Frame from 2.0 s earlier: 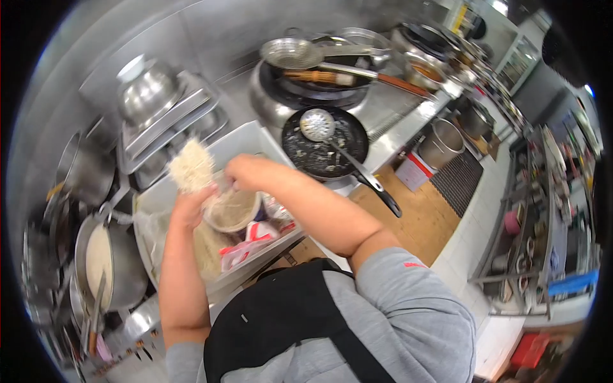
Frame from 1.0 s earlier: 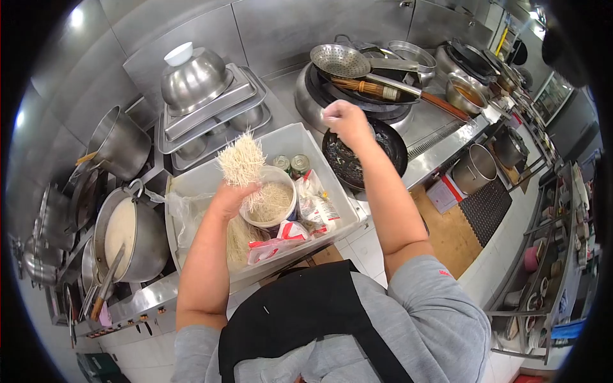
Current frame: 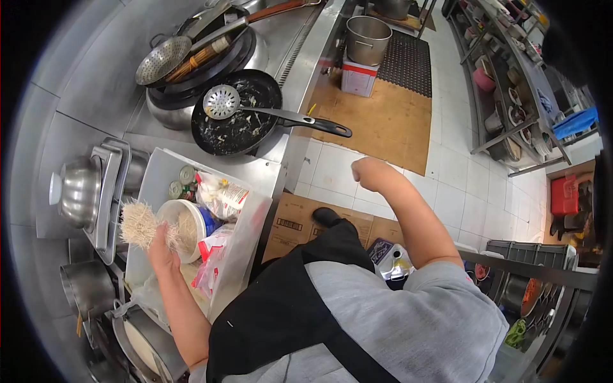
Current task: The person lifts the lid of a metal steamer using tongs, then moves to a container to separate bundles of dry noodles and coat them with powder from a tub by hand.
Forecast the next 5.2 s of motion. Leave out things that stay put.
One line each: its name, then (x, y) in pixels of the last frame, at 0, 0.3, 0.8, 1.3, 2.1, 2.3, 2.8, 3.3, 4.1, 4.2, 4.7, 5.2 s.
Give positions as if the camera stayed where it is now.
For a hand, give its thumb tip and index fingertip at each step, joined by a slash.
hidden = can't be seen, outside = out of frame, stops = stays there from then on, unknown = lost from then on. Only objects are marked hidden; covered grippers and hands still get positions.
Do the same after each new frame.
bundle of dry noodles: (140, 224) (142, 225) (145, 224) (147, 217) (138, 237) (141, 237) (154, 230) (165, 221) (164, 224) (161, 225) (166, 224) (181, 226)
left hand: (162, 222)/(157, 216) (164, 221)/(158, 217) (166, 222)/(155, 216) (168, 223)/(169, 215) (145, 231)/(148, 222) (148, 230)/(152, 225) (163, 223)/(163, 215) (172, 213)/(167, 209) (165, 236)/(150, 233) (163, 238)/(146, 234) (172, 242)/(153, 231) (174, 239)/(165, 230)
right hand: (363, 178)/(358, 177) (336, 167)/(332, 165) (286, 180)/(281, 175) (134, 203)/(118, 172) (112, 234)/(109, 229) (112, 235)/(110, 227) (127, 235)/(122, 227) (137, 224)/(131, 219) (137, 223)/(129, 219) (134, 225)/(126, 221) (136, 224)/(133, 218) (133, 227)/(132, 221)

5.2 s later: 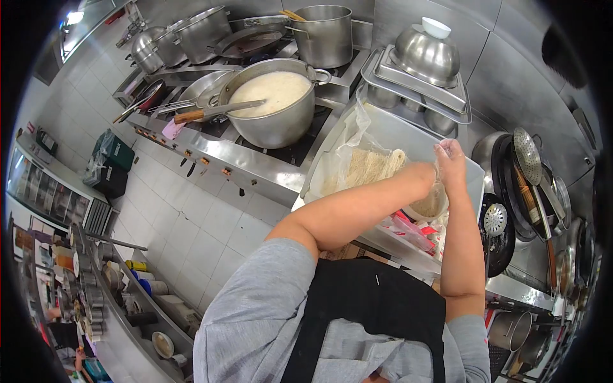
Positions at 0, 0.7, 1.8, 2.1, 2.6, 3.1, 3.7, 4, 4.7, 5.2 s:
bundle of dry noodles: (431, 196) (425, 192) (417, 190) (414, 190) (413, 190) (412, 190) (418, 192) (422, 201) (440, 200) (434, 199)
left hand: (421, 186)/(426, 177) (432, 176)/(423, 154) (429, 154)/(437, 152) (430, 149)/(434, 148) (430, 151)/(432, 148) (432, 140)/(433, 143) (427, 154)/(428, 145) (423, 197)/(420, 176) (431, 214)/(435, 189) (424, 200)/(425, 190)
right hand: (435, 144)/(440, 144) (437, 148)/(439, 150) (416, 183)/(419, 177) (418, 193)/(422, 174) (415, 197)/(414, 175) (418, 189)/(415, 173) (434, 200)/(426, 172) (436, 192)/(433, 175) (451, 169)/(448, 164) (454, 171)/(450, 164)

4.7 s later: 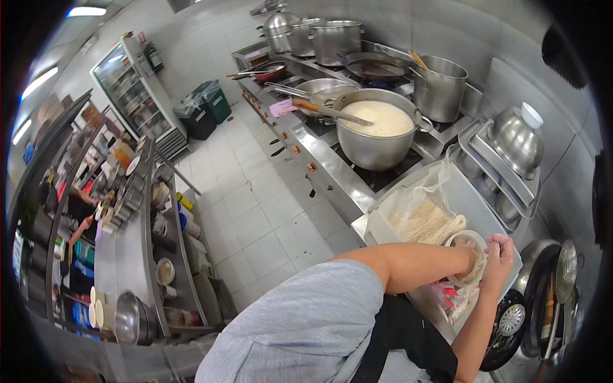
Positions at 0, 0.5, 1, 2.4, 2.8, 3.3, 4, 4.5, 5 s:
bundle of dry noodles: (474, 270) (469, 268) (466, 268) (458, 254) stops
left hand: (461, 278)/(474, 259) (462, 264)/(466, 256) (476, 263)/(478, 251) (472, 190)/(473, 189) (465, 229)/(468, 222) (463, 233)/(469, 228) (463, 232)/(468, 229) stops
right hand: (494, 241)/(493, 235) (495, 243)/(494, 235) (503, 246)/(503, 238) (462, 257)/(470, 249) (454, 246)/(465, 237) (462, 250)/(467, 241) (458, 247)/(467, 243) (456, 273)/(468, 247) (467, 261)/(467, 240)

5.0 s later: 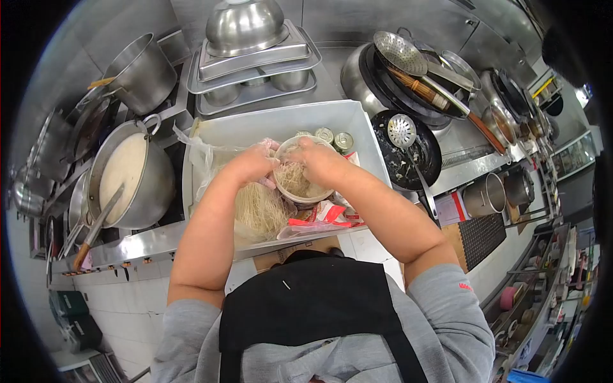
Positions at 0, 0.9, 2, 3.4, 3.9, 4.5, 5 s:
left hand: (280, 161)/(282, 149) (284, 161)/(281, 148) (281, 160)/(281, 151) (282, 160)/(282, 151) (281, 160)/(281, 151) (282, 160)/(280, 150) (263, 269)/(266, 256)
right hand: (311, 166)/(289, 155) (305, 158)/(303, 152) (301, 156)/(300, 151) (293, 162)/(297, 156) (306, 173)/(296, 173) (302, 161)/(296, 157) (296, 165)/(287, 155)

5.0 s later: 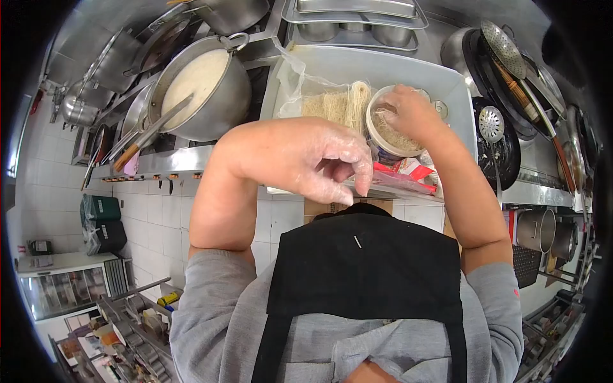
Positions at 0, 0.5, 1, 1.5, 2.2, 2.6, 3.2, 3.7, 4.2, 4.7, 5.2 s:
bundle of dry noodles: (391, 128) (389, 129) (395, 123) (392, 129) (391, 125) (391, 118) (408, 132) (407, 132) (411, 127) stops
left hand: (348, 202)/(355, 189) (342, 125)/(348, 117) (388, 64)/(386, 61) (381, 102)/(381, 88) (378, 105)/(383, 86) (375, 86)/(387, 71) (394, 127)/(412, 117) (399, 123)/(414, 116) (405, 118)/(413, 110) (410, 124)/(406, 106) (406, 110)/(406, 97)
right hand: (391, 114)/(384, 101) (390, 123)/(381, 103) (398, 108)/(390, 102) (414, 144)/(390, 113) (397, 120)/(387, 99) (399, 112)/(390, 89) (431, 82)/(423, 77) (438, 78)/(429, 71) (442, 73)/(441, 62) stops

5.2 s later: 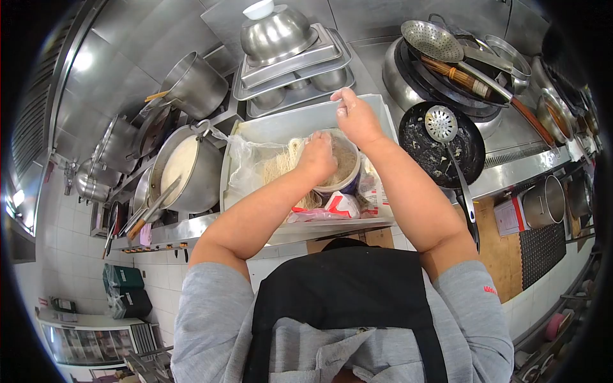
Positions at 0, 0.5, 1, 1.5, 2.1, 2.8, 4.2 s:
bundle of dry noodles: (342, 163) (328, 168) (340, 165) (340, 164) (336, 166) (339, 169) (329, 168)
left hand: (329, 151)/(327, 139) (330, 137)/(323, 136) (325, 183)/(339, 147) (330, 171)/(336, 144) (329, 158)/(332, 143) (344, 158)/(332, 154) (339, 146)/(326, 143)
right hand: (343, 107)/(337, 97) (340, 107)/(337, 97) (339, 112)/(335, 104) (338, 112)/(333, 110) (336, 113)/(330, 109) (335, 115)/(329, 112) (335, 120)/(332, 117)

